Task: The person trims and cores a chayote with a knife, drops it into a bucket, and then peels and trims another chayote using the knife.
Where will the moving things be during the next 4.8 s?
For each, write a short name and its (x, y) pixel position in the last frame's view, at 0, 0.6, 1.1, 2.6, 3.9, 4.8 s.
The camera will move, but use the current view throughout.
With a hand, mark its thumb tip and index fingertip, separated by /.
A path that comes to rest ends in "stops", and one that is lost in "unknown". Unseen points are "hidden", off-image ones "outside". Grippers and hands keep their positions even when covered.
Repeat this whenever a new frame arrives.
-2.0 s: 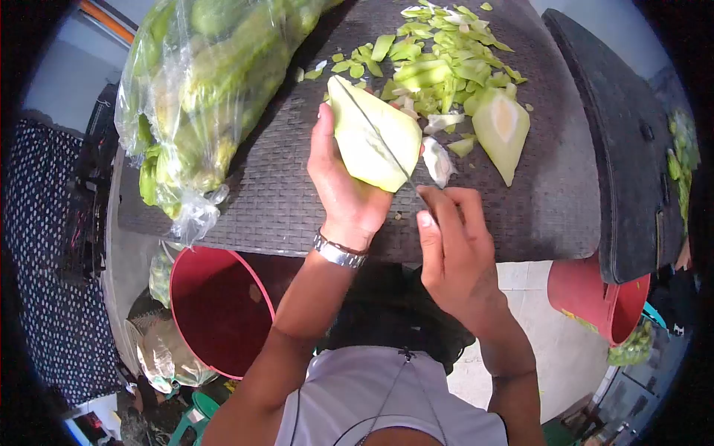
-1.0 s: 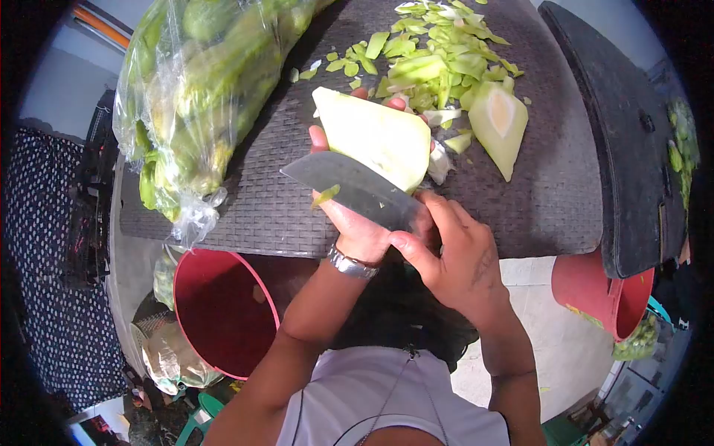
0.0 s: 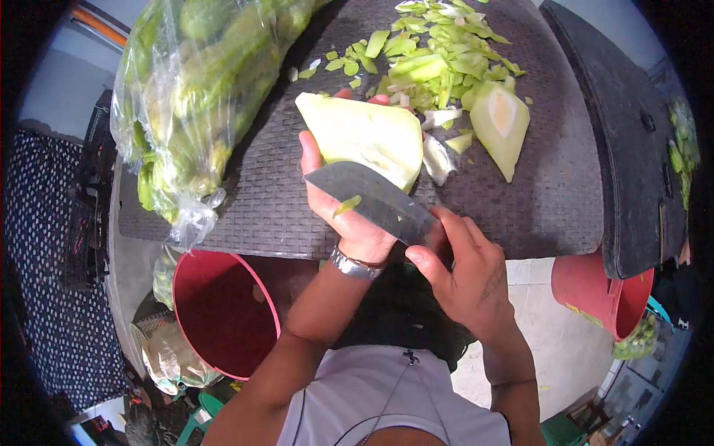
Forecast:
kitchen knife with red-brown handle: (399, 216) (403, 218) (400, 218) (476, 177) (409, 186) (423, 106)
peeled chayote half: (366, 136) (347, 138) (347, 143) (378, 152) (407, 144) (366, 152)
left hand: (295, 139)/(344, 93) (277, 147)/(324, 94) (278, 153)/(323, 102) (370, 153)/(378, 133) (389, 182)/(392, 138) (343, 124)/(361, 118)
right hand: (405, 257)/(438, 212) (414, 257)/(439, 214) (414, 251)/(435, 215) (476, 201)/(460, 196) (436, 204)/(451, 134) (442, 104)/(454, 93)

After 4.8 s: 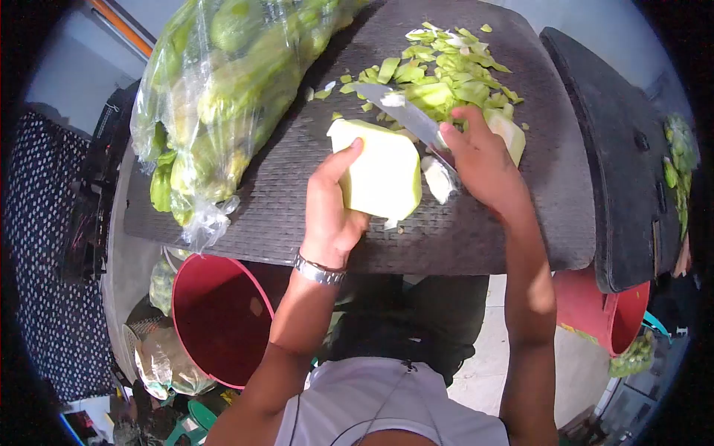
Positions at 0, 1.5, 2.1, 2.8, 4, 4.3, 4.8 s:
kitchen knife with red-brown handle: (430, 130) (455, 163) (565, 161) (517, 207) (560, 202) (569, 187) (576, 187)
peeled chayote half: (378, 169) (399, 206) (211, 243) (244, 310) hidden hidden hidden
peeled chayote half: (509, 136) (509, 136) (509, 136) (509, 136) (509, 136) (509, 136) (493, 165)
left hand: (359, 143)/(375, 139) (422, 216)/(398, 120) (208, 237)/(206, 210) (243, 298)/(236, 294) (257, 307)/(246, 309) (393, 240)/(397, 211) (473, 160)/(506, 146)
right hand: (446, 129)/(457, 119) (453, 192)/(482, 188) (542, 181)/(529, 202) (521, 191)/(494, 205) (551, 215)/(529, 212) (542, 199)/(534, 199) (547, 199)/(538, 200)

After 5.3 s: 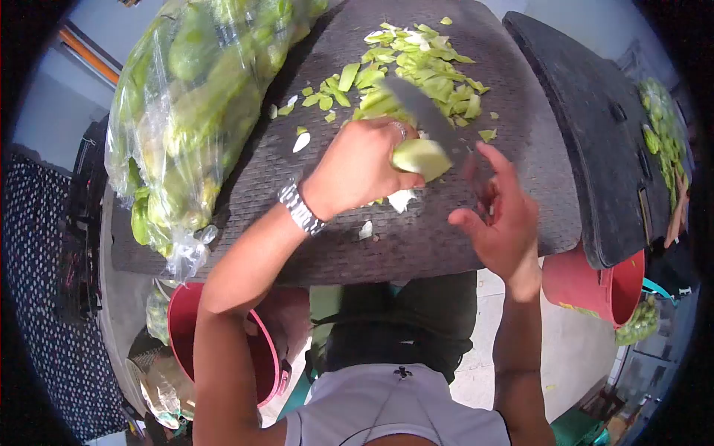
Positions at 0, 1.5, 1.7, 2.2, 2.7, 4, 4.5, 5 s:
kitchen knife with red-brown handle: (452, 143) (440, 131) (442, 120) (349, 199) (363, 173) (439, 228) (438, 248) (431, 251)
peeled chayote half: (419, 158) (342, 174) (340, 175) (362, 162) (359, 178) (348, 172) (351, 171) (361, 174)
left hand: (414, 181)/(413, 140) (289, 152)/(340, 129) (307, 159)/(343, 132) (332, 164)/(357, 147) (337, 173)/(354, 149) (308, 142)/(353, 128) (316, 142)/(366, 126) (328, 141)/(379, 131)
right hand: (455, 201)/(484, 155) (450, 123)/(436, 124) (442, 130)/(444, 120) (361, 240)/(403, 149) (372, 215)/(396, 142) (445, 258)/(447, 185) (447, 281)/(442, 213) (439, 283)/(435, 217)

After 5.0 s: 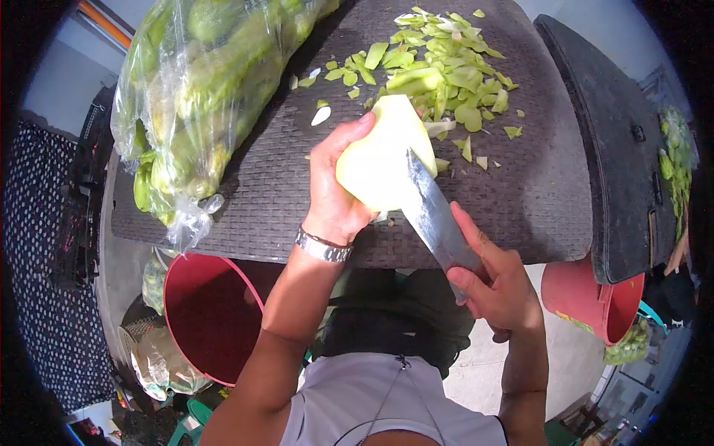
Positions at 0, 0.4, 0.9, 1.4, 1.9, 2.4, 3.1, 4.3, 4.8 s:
kitchen knife with red-brown handle: (448, 243) (452, 245) (441, 243) (448, 239) (442, 208) (420, 236) (413, 241) (428, 213) (479, 182)
peeled chayote half: (386, 154) (392, 158) (397, 152) (402, 163) (376, 139) (359, 143) (353, 147) (355, 153) (358, 139)
left hand: (356, 114)/(409, 111) (362, 112)/(411, 116) (354, 124)/(389, 98) (359, 116)/(409, 114) (320, 116)/(378, 96) (304, 125)/(351, 98) (295, 139)/(331, 98) (350, 147)/(330, 102) (327, 116)/(346, 89)
right hand: (453, 277)/(457, 207) (455, 272)/(456, 203) (442, 278)/(448, 216) (462, 268)/(464, 203) (463, 258)/(456, 216) (431, 284)/(431, 240) (434, 289)/(425, 244) (445, 243)/(435, 218) (450, 206)/(461, 187)

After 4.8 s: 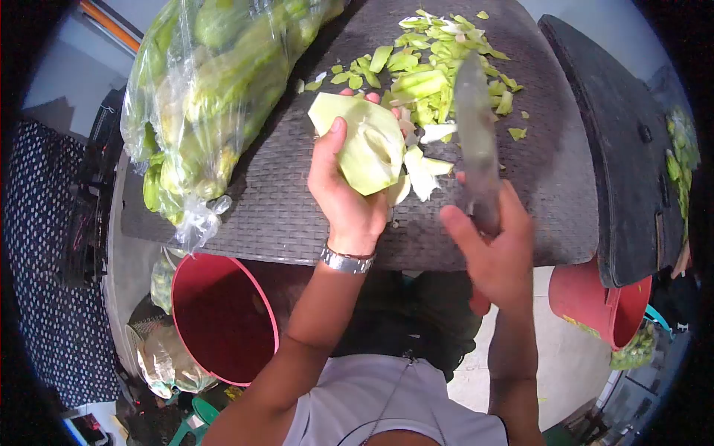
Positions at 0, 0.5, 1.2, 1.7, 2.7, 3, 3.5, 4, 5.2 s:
kitchen knife with red-brown handle: (481, 184) (441, 207) (438, 218) (431, 225) (415, 193) (393, 203) (393, 199) (414, 187) (416, 181)
peeled chayote half: (361, 142) (362, 143) (371, 143) (368, 143) (375, 149) (372, 144) (377, 142) (376, 152) (388, 156)
left hand: (330, 120)/(349, 92) (314, 115)/(361, 95) (338, 114)/(380, 98) (341, 121)/(372, 98) (327, 124)/(371, 111) (313, 128)/(365, 109) (311, 130)/(369, 107) (312, 131)/(368, 109) (361, 150)/(387, 126)
right hand: (452, 207)/(463, 189) (449, 223)/(445, 230) (442, 230)/(444, 245) (436, 237)/(435, 252) (407, 229)/(435, 218) (395, 236)/(426, 227) (400, 230)/(434, 226) (419, 210)/(440, 219) (421, 201)/(436, 208)

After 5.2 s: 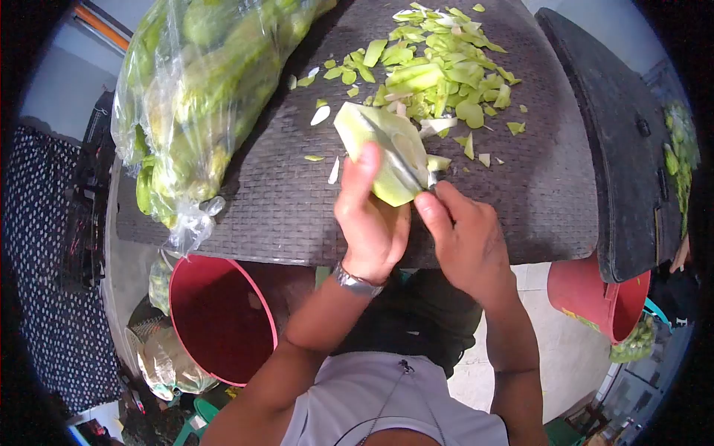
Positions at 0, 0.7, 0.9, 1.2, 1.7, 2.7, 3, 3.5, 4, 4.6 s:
kitchen knife with red-brown handle: (413, 178) (463, 200) (452, 190) (438, 192) (439, 202) (488, 119) (477, 102) (452, 222) (439, 224) (436, 235)
peeled chayote half: (384, 153) (375, 143) (379, 147) (376, 146) (382, 141) (389, 134) (403, 151) (375, 150) (386, 154) (395, 152)
left hand: (355, 148)/(382, 122) (336, 122)/(366, 108) (334, 123)/(366, 108) (334, 119)/(369, 108) (345, 107)/(381, 102) (357, 97)/(384, 95) (369, 110)/(401, 109) (338, 110)/(376, 108) (355, 113)/(393, 118) (370, 108)/(405, 119)
right hand: (418, 199)/(434, 205) (464, 206)/(460, 206) (453, 199)/(452, 202) (440, 204)/(446, 210) (442, 199)/(435, 211) (440, 134)/(489, 116) (439, 113)/(479, 94) (455, 246)/(460, 178) (447, 253)/(454, 193) (439, 261)/(445, 201)

